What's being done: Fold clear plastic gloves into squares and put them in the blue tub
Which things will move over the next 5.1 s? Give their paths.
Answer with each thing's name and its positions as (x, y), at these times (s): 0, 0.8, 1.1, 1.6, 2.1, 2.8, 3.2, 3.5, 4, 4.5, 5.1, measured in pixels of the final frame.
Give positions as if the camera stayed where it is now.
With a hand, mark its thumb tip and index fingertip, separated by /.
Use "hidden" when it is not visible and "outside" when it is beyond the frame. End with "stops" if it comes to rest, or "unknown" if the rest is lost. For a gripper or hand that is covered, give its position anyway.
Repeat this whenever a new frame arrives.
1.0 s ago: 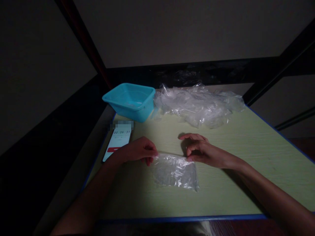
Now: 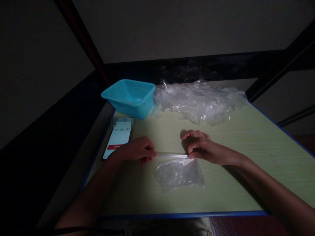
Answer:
clear plastic glove: (178, 171) (180, 177) (178, 178) (179, 178) (179, 173) (184, 173) (179, 172) (177, 172) (179, 171) (185, 171) (187, 155)
left hand: (158, 156)/(150, 161) (158, 162)/(151, 168) (159, 162)/(152, 169) (154, 162)/(148, 169) (159, 144)/(160, 147) (201, 190)/(178, 152) (184, 189)/(170, 154) (173, 189)/(165, 156) (164, 187)/(158, 156) (179, 158)/(181, 146) (181, 146)/(178, 142)
right hand: (186, 157)/(190, 159) (185, 166)/(172, 155) (186, 201)/(176, 157) (185, 200)/(174, 156) (188, 193)/(174, 153) (188, 187)/(175, 153) (188, 191)/(175, 153) (187, 189)/(175, 153) (194, 176)/(186, 137) (199, 170)/(179, 141) (189, 137)/(190, 114)

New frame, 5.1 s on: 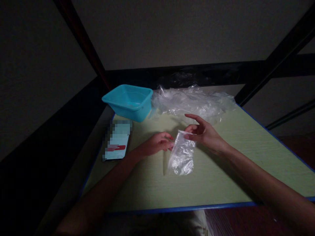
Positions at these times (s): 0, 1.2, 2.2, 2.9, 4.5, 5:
clear plastic glove: (182, 153) (174, 138) (173, 137) (172, 143) (170, 145) (173, 138)
left hand: (176, 145)/(174, 142) (170, 130)/(174, 133) (168, 133)/(171, 130) (170, 136)/(171, 135) unknown
right hand: (183, 136)/(184, 116) (177, 137)/(176, 126) (187, 124)/(184, 116) (183, 133)/(184, 125) (167, 159)/(171, 156) (183, 131)/(185, 136)

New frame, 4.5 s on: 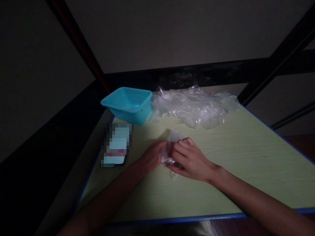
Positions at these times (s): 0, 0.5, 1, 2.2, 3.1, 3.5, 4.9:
clear plastic glove: (170, 149) (173, 143) (183, 150) (193, 165) (182, 166) (186, 166) (184, 173)
right hand: (167, 165)/(171, 161) (183, 135)/(185, 140) (215, 138)/(217, 143) (197, 148)/(193, 144) (186, 133)/(179, 132) (196, 162)/(183, 148) (215, 219)/(197, 210)

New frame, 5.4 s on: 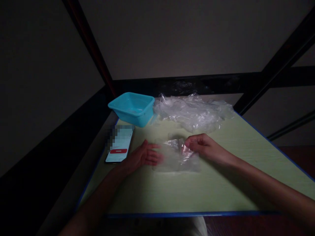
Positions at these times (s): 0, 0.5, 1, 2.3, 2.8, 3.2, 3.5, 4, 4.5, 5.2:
left hand: (149, 139)/(161, 149) (163, 168)/(159, 146) (160, 165)/(161, 146) (167, 184)/(174, 167) (179, 156)/(179, 143) (165, 135)/(166, 133) (167, 136)/(167, 129) (167, 136)/(167, 130) stops
right hand: (183, 144)/(184, 153) (181, 141)/(184, 142) (195, 165)/(186, 159) (193, 171)/(181, 166) (186, 156)/(176, 145) (180, 138)/(172, 134) (178, 144)/(172, 136) (175, 140)/(171, 133) (177, 141)/(170, 134) (173, 145)/(164, 139)

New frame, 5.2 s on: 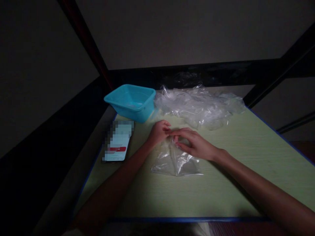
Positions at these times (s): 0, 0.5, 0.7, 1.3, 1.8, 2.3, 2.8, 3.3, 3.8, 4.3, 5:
clear plastic glove: (176, 158) (175, 156) (176, 154) (174, 153) (175, 151) (179, 152) (179, 151) stops
left hand: (173, 133)/(170, 127) (168, 140)/(170, 133) (167, 140)/(171, 132) (161, 138)/(168, 129) (164, 138)/(168, 125) (178, 153)/(177, 137) (178, 154)/(175, 138) (174, 154)/(175, 139) (175, 155)/(173, 139) (176, 157)/(172, 139) (172, 172)/(174, 165)
right hand: (177, 143)/(167, 138) (178, 142)/(171, 133) (180, 138)/(175, 131) (183, 137)/(177, 129) (184, 134)/(179, 128) (185, 150)/(177, 137) (186, 144)/(176, 134) (173, 156)/(171, 137) (173, 165)/(173, 138) (176, 166)/(175, 139) (188, 175)/(188, 174)

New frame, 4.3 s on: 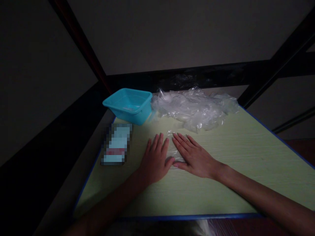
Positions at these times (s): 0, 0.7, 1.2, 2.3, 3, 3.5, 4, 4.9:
clear plastic glove: (173, 151) (172, 152) (172, 149) (174, 137) (178, 148) (172, 149) (174, 147) (173, 143)
left hand: (172, 158)/(168, 140) (168, 171)/(170, 165) (164, 168)/(168, 164) (162, 124)/(156, 127) (174, 131)/(168, 132) (152, 128)/(166, 143) (166, 149)/(163, 144) (160, 144)/(159, 142)
right hand: (172, 166)/(171, 140) (183, 174)/(184, 173) (187, 166)/(183, 169) (188, 121)/(195, 123) (182, 142)/(186, 144) (178, 139)/(185, 143) (180, 136)/(182, 139) (182, 138)/(183, 139)

